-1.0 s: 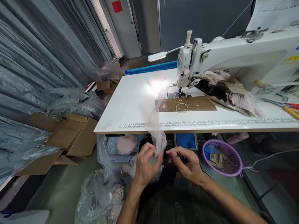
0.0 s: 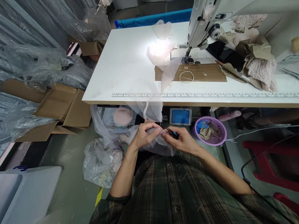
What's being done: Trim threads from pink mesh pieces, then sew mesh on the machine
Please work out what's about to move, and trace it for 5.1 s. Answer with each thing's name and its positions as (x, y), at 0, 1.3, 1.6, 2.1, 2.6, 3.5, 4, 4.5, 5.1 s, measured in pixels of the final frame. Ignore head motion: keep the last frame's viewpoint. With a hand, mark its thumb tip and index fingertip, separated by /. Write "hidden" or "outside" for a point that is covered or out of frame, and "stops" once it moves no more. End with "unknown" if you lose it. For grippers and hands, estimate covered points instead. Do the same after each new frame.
blue-black thread snips: (172, 133) (161, 132) (155, 130) (168, 114) (167, 123) (160, 131) (156, 130) (158, 133) (161, 129)
pink mesh piece: (159, 142) (146, 141) (143, 139) (146, 138) (144, 142) hidden hidden hidden hidden
pink mesh piece: (149, 106) (146, 98) (146, 98) (146, 98) (144, 111) (149, 142) (147, 145) (140, 149) (130, 146)
left hand: (160, 130)/(162, 130) (153, 134)/(154, 136) (139, 130)/(138, 124) (149, 141)/(144, 127) (137, 126)/(132, 113) (154, 133)/(154, 133) (153, 132)/(154, 133) (151, 134)/(152, 135) (150, 113)/(151, 110)
right hand: (163, 134)/(163, 138) (153, 138)/(155, 136) (149, 133)/(152, 135) (160, 113)/(160, 113) (156, 126)/(158, 128) (161, 130)/(159, 136) (156, 127)/(159, 135) (152, 136)/(155, 139) (156, 130)/(156, 128)

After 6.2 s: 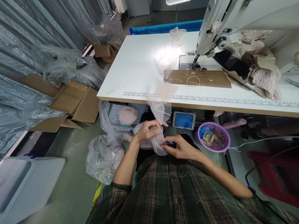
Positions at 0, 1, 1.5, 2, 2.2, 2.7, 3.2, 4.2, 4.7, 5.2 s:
blue-black thread snips: (171, 144) (159, 125) (159, 128) (165, 137) (162, 129) (170, 116) (166, 149) (160, 127) (158, 127) (163, 126)
pink mesh piece: (157, 141) (153, 137) (153, 139) (147, 138) (146, 136) (150, 135) hidden hidden hidden hidden
pink mesh piece: (160, 107) (160, 107) (160, 107) (160, 107) (160, 107) (160, 107) (151, 131) (154, 134) stops
left hand: (162, 131)/(160, 134) (157, 129)/(159, 129) (157, 130)/(157, 132) (148, 146)/(145, 148) (139, 134)/(138, 135) (153, 138)/(151, 128) (147, 131)/(149, 125) (157, 130)/(157, 130) stops
right hand: (162, 148)/(163, 151) (159, 124)/(160, 132) (158, 127)/(162, 133) (159, 140)/(161, 143) (157, 132)/(160, 136) (163, 117)/(165, 115) (161, 152)/(161, 151) (162, 125)/(160, 135) (159, 126)/(158, 134) (158, 127)/(155, 127)

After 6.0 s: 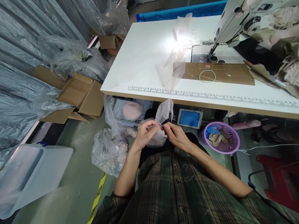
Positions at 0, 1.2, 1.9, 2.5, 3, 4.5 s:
blue-black thread snips: (162, 126) (164, 130) (176, 130) (181, 142) (171, 119) (167, 117)
pink mesh piece: (157, 136) (152, 133) hidden hidden hidden hidden
pink mesh piece: (164, 111) (164, 111) (163, 122) (163, 138) (162, 133) (156, 130)
left hand: (159, 127)/(159, 130) (148, 127)/(147, 124) (152, 126)/(153, 117) (165, 130)/(160, 128) (161, 123)/(162, 123) (155, 119)/(156, 121)
right hand: (163, 126)/(162, 133) (161, 131)/(162, 132) (166, 128)/(167, 133) (170, 144)/(179, 151) (173, 117)/(169, 126) (170, 120)/(166, 126)

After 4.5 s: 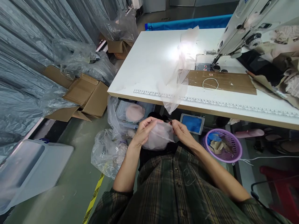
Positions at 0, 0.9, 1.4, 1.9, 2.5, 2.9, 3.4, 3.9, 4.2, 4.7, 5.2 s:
blue-black thread snips: (170, 121) (179, 123) (170, 138) (171, 131) (194, 123) (171, 144) (175, 147) (170, 129) (168, 129) (166, 131) (164, 132)
pink mesh piece: (159, 133) (156, 131) (157, 144) (155, 136) (158, 139) hidden hidden hidden hidden hidden hidden
pink mesh piece: (172, 97) (172, 97) (172, 97) (172, 97) (174, 93) (156, 137) (167, 147) (161, 142) (161, 143) (160, 143) (157, 143)
left hand: (158, 122)/(159, 124) (148, 116)/(149, 119) (156, 148)/(155, 141) (160, 137)/(158, 126) (170, 114)/(167, 120) (158, 156)/(154, 167) (161, 136)/(165, 125) (166, 136)/(165, 135) (165, 136)/(166, 136) (163, 135)/(164, 137) (162, 136)/(159, 139)
right hand: (173, 123)/(168, 130) (181, 122)/(175, 127) (164, 141)/(167, 145) (165, 131)/(168, 132) (186, 120)/(182, 121) (161, 143)/(163, 145) (166, 147)/(164, 147) (174, 127)/(169, 136) (169, 128)/(165, 135) (168, 131)/(169, 140) (164, 132)/(163, 139)

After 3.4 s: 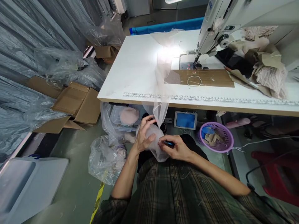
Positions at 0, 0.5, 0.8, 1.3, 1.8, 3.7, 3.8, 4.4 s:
blue-black thread snips: (169, 144) (163, 127) (160, 127) (159, 130) (157, 131) (178, 158) (179, 151) (180, 119)
pink mesh piece: (157, 144) (154, 140) (154, 142) (153, 141) (151, 142) (143, 126) (143, 126) hidden
pink mesh piece: (158, 109) (158, 109) (158, 109) (158, 109) (158, 109) (157, 160) (159, 151) (154, 143)
left hand: (154, 135)/(157, 124) (159, 135)/(159, 134) (159, 135)/(160, 134) (156, 133)/(157, 135) (155, 135)/(153, 138) (157, 139)/(159, 143) (158, 138)/(155, 141) (158, 135)/(158, 135)
right hand: (160, 145)/(158, 145) (165, 125)/(162, 135) (161, 126)/(159, 134) (161, 129)/(163, 138) (157, 130)/(157, 138) (169, 162)/(163, 158) (173, 157)/(168, 156) (170, 116)/(178, 120)

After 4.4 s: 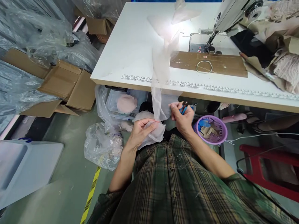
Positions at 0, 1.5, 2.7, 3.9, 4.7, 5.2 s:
blue-black thread snips: (184, 109) (152, 116) (168, 112) (163, 118) (159, 120) (172, 138)
pink mesh piece: (153, 133) (147, 128) stops
pink mesh piece: (161, 103) (161, 103) (157, 101) (158, 129) (156, 130) (162, 147)
left hand: (158, 124)/(158, 124) (151, 120)/(152, 122) (152, 109)/(149, 104) (158, 121)/(158, 120) (159, 122)/(158, 123) (151, 154)/(148, 154)
right hand: (174, 105)/(181, 110) (153, 116)/(158, 126) (160, 112)/(161, 110) (164, 115)/(167, 126) (160, 122)/(162, 126) (164, 144)/(170, 148)

